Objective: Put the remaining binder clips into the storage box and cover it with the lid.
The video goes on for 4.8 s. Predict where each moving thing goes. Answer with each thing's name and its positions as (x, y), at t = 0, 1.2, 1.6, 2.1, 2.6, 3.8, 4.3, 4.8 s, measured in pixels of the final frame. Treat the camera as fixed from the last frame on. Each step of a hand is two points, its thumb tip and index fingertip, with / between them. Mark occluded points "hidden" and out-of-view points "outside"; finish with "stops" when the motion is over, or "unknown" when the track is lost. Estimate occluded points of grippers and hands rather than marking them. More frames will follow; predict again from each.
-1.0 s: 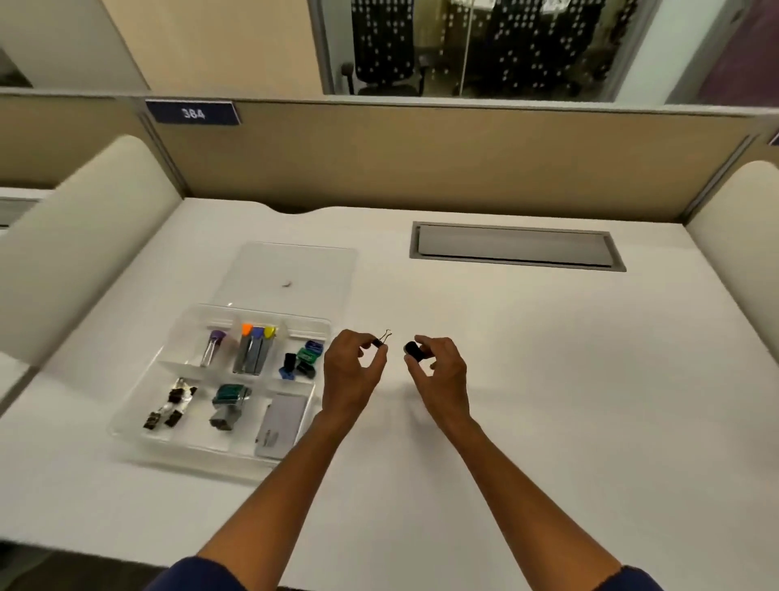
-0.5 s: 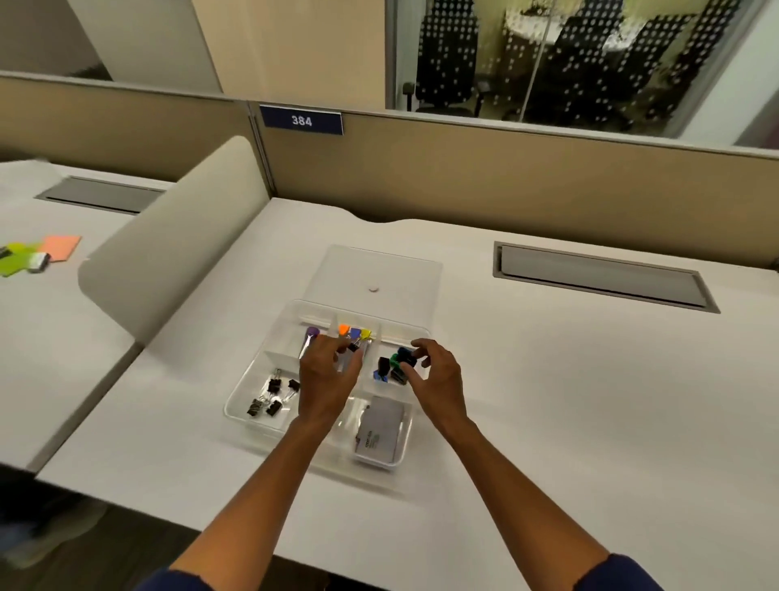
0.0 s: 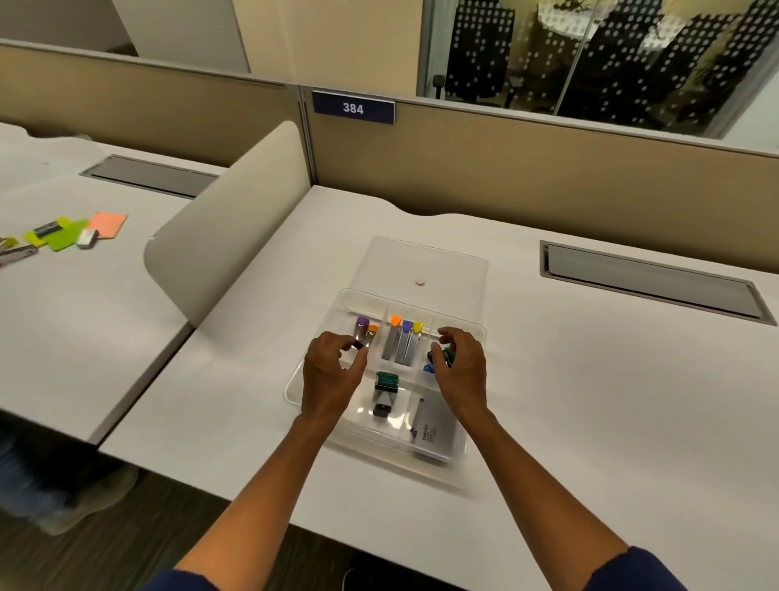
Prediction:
clear plastic box lid: (420, 281) (420, 281) (420, 281) (419, 278) (421, 273) (394, 370) (392, 377) (395, 370)
left hand: (365, 351)/(357, 345) (336, 285)/(336, 290) (352, 272)/(348, 270) (347, 282)/(341, 259) (348, 271)/(348, 265) (356, 282)/(358, 284) (350, 288)/(354, 289) (356, 324)/(343, 301)
right hand: (434, 346)/(438, 333) (484, 314)/(491, 303) (484, 308)/(492, 305) (473, 315)/(475, 305) (486, 313)/(488, 307) (491, 320)/(479, 331) (485, 329)/(478, 329) (468, 336)/(485, 330)

